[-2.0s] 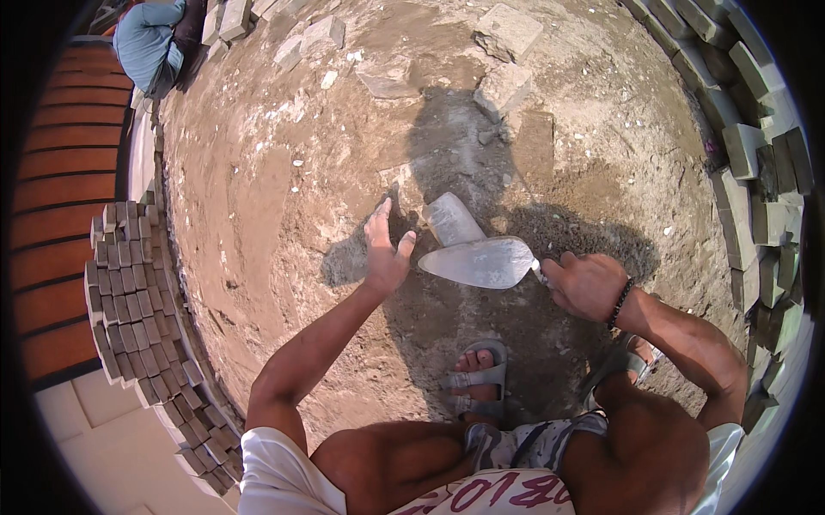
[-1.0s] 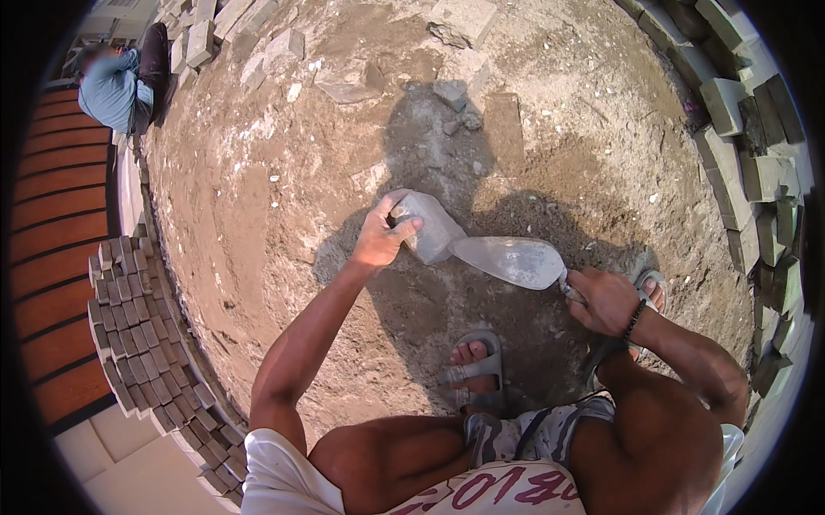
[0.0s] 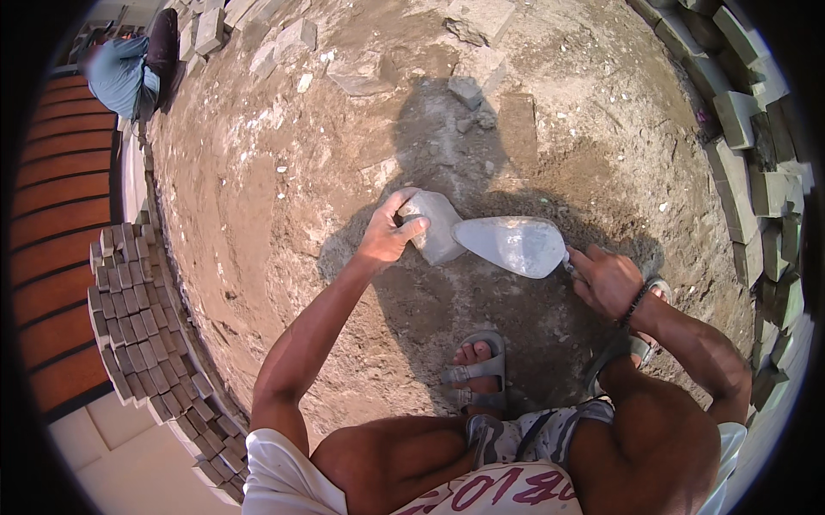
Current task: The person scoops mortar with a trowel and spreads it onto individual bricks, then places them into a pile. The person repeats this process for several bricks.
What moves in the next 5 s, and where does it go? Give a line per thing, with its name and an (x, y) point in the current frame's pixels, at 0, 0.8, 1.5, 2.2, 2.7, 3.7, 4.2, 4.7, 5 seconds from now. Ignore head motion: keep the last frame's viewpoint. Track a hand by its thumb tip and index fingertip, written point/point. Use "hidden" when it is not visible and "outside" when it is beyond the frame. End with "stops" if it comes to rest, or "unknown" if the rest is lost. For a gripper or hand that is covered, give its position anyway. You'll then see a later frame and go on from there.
metal trowel with wooden handle: (523, 247) (533, 301) (551, 229) (517, 254) (499, 281) (525, 272) (460, 290) (525, 183) (553, 182)
gray broken paving brick: (432, 227) (436, 229) (466, 257) (454, 266) (453, 265) (440, 280) (407, 241) (449, 257) (485, 242)
left hand: (428, 220)/(420, 193) (422, 219)/(414, 201) (462, 282)/(437, 232) (452, 294)/(424, 254) (449, 298)/(422, 258) (436, 303)/(415, 254) (365, 240)/(405, 237) (401, 233)/(449, 222) (461, 232)/(445, 201)
right hand: (581, 284)/(569, 249) (584, 339)/(584, 314) (579, 304)/(588, 285) (546, 314)/(559, 296) (540, 336)/(550, 314) (544, 329)/(553, 309) (511, 334)/(516, 309) (513, 275)/(497, 252) (518, 258)/(514, 230)

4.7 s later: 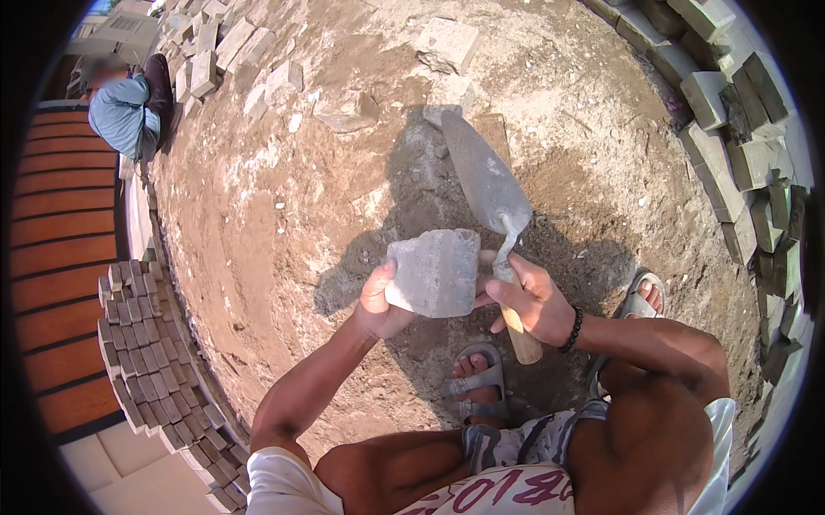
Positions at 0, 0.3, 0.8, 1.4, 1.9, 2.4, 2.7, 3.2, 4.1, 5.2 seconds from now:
metal trowel with wooden handle: (496, 197) (525, 193) (501, 231) (479, 290) (494, 211) (536, 216) (603, 250) (649, 259) (610, 264) (612, 277)
gray broken paving brick: (434, 273) (469, 257) (433, 256) (432, 248) (435, 275) (423, 266) (466, 212) (756, 68) hidden hidden
dirt-caked gray paving brick: (348, 113) (348, 113) (348, 113) (348, 113) (348, 113) (348, 113) (348, 113) (356, 114) (371, 116) (387, 111)
left hand: (388, 254)/(434, 242) (443, 249)/(429, 223) (385, 228)/(436, 225) (390, 225)/(440, 223) (396, 239)/(444, 241) (441, 264)/(441, 230) (495, 233)/(488, 164) unknown
right hand: (491, 283)/(479, 264) (496, 267)/(494, 243) (511, 305)/(517, 284) (527, 328)/(533, 306) (527, 274)/(531, 253) (563, 281)/(576, 268) (609, 315)/(621, 302) (648, 330)/(658, 317) (623, 337)/(635, 315) (616, 338)/(630, 318)

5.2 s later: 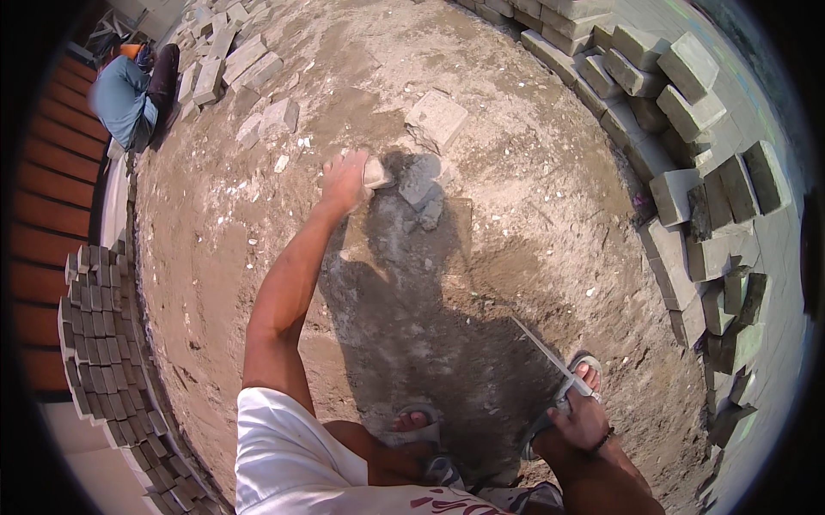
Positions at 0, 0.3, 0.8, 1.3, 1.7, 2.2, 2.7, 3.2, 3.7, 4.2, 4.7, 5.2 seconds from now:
metal trowel with wooden handle: (552, 358) (559, 339) (481, 288) (500, 299) (438, 321) (437, 317) (466, 277) (440, 310) (442, 310) (457, 303) (466, 323) (448, 313)
dirt-caked gray paving brick: (369, 173) (369, 205) (414, 269) (409, 284) (403, 293) stops
left hand: (368, 191)/(366, 159) (372, 230)/(353, 198) (422, 296)/(394, 251) (420, 301)/(396, 274) (346, 264)/(340, 265) (350, 264)/(342, 262) (347, 259)/(341, 261) (351, 258)/(342, 253) (351, 258)/(341, 253) (352, 249)/(353, 252) (382, 298)/(381, 288) (367, 279)/(367, 276)
right hand: (550, 412)/(565, 395) (553, 399)/(568, 383) (497, 356)/(510, 342) (508, 370)/(515, 346) (486, 370)/(485, 345) (497, 356)/(489, 329) (526, 327)/(507, 287) (513, 340)/(485, 306) (513, 349)/(484, 317) (519, 345)/(494, 310) (530, 355)/(506, 323) (519, 346)/(496, 313)

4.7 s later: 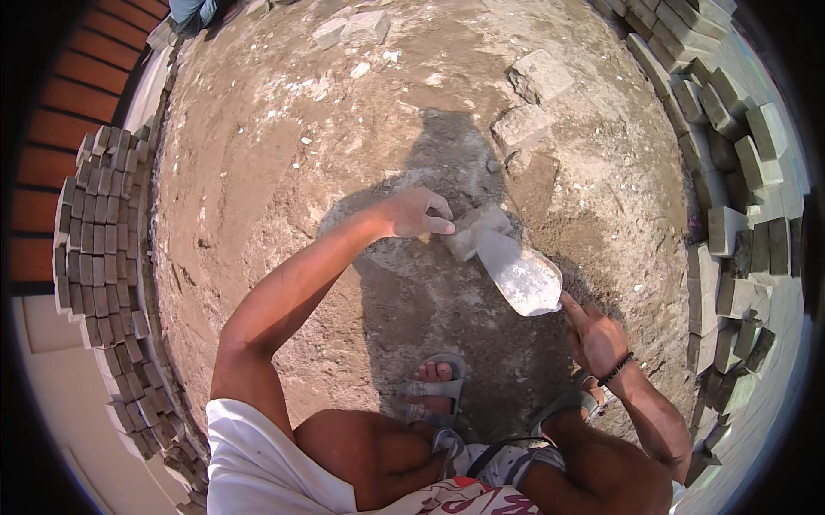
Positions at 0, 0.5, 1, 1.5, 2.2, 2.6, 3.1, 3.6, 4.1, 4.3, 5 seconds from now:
metal trowel with wooden handle: (526, 279) (512, 264) (520, 259) (502, 264) (525, 268) (550, 234) (579, 237) (592, 244) (588, 228) (553, 275) (603, 211)
dirt-caked gray paving brick: (474, 232) (474, 232) (474, 232) (474, 232) (474, 232) (474, 232) (476, 230) (460, 214) (456, 223) (458, 221) (518, 246)
left hand: (449, 230)/(446, 220) (435, 206)/(432, 204) (435, 205)/(433, 196) (438, 205)/(433, 193) (444, 204)/(440, 193) (439, 202)/(433, 192) (473, 221)/(468, 184) (457, 195)/(457, 189) (437, 191)/(463, 198) (436, 186)/(477, 196) (505, 218)/(523, 220)
right hand: (578, 329)/(566, 290) (572, 317)/(560, 277) (576, 314)/(564, 272) (567, 319)/(549, 276) (542, 335)/(558, 320) (553, 316)/(567, 303) (573, 310)/(585, 290) (567, 320)/(575, 314) (573, 301)/(584, 295) (547, 334)/(557, 315) (563, 282)/(561, 252)

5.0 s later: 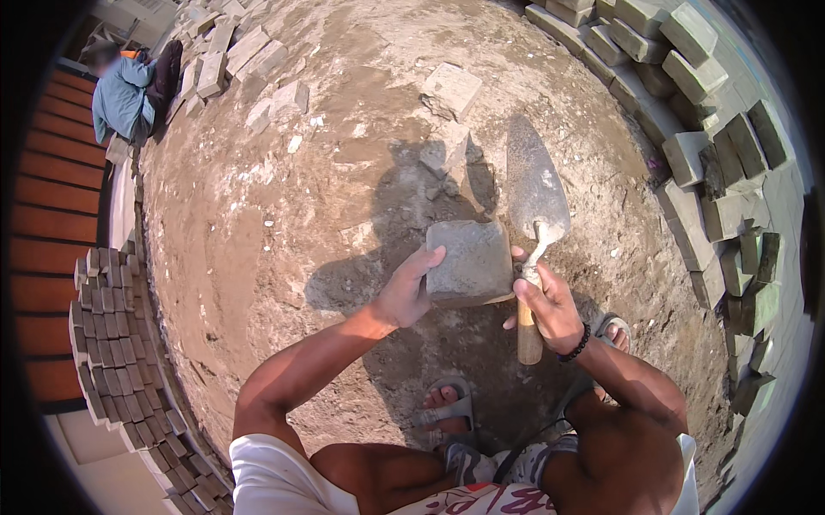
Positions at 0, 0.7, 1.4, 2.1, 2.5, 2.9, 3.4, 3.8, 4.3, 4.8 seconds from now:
metal trowel with wooden handle: (538, 200) (538, 188) (544, 205) (481, 305) (499, 292) (526, 267) (522, 312) (554, 240) (503, 326) (553, 206)
dirt-caked gray paving brick: (468, 263) (471, 285) (448, 254) (444, 240) (453, 246) (447, 259) (444, 258) (445, 260) (453, 260) (454, 263)
left hand: (440, 245)/(466, 237) (444, 262)/(471, 272) (419, 239)/(454, 250) (414, 232)/(451, 243) (421, 237)/(455, 250) (414, 239)/(451, 252) (416, 241)/(451, 253) (416, 245)/(453, 259) (423, 240)/(457, 257) (422, 248)/(460, 263)
right hand: (516, 283)/(512, 253) (525, 274)/(523, 262) (555, 280)/(564, 266) (538, 329)/(546, 311) (544, 331)/(546, 308) (560, 314)/(560, 293) (580, 332)/(577, 313) (593, 294)/(590, 276) (555, 334)/(558, 316) (565, 276)/(571, 260)

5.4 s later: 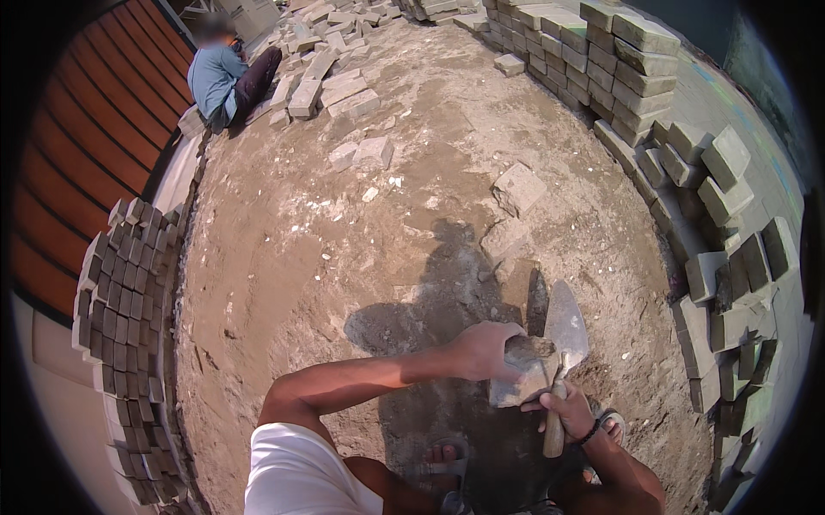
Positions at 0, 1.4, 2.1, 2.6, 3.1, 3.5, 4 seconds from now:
metal trowel with wooden handle: (566, 337) (575, 315) (530, 362) (549, 351) (558, 322) (561, 310) (533, 338)
dirt-caked gray paving brick: (522, 371) (510, 363) (479, 347) (491, 339) (485, 334) (490, 339) (487, 314)
left hand: (517, 377)/(519, 326) (513, 339)/(504, 331) (467, 311)/(502, 325) (473, 298)/(510, 310) (476, 303)/(507, 305) (479, 305)/(514, 314) (457, 276)/(502, 284)
right hand: (541, 396)/(539, 375) (548, 365)/(541, 352) (536, 413)/(541, 399) (547, 408)/(557, 397) (558, 386)/(566, 376) (560, 375)/(572, 364) (540, 396)/(550, 383)

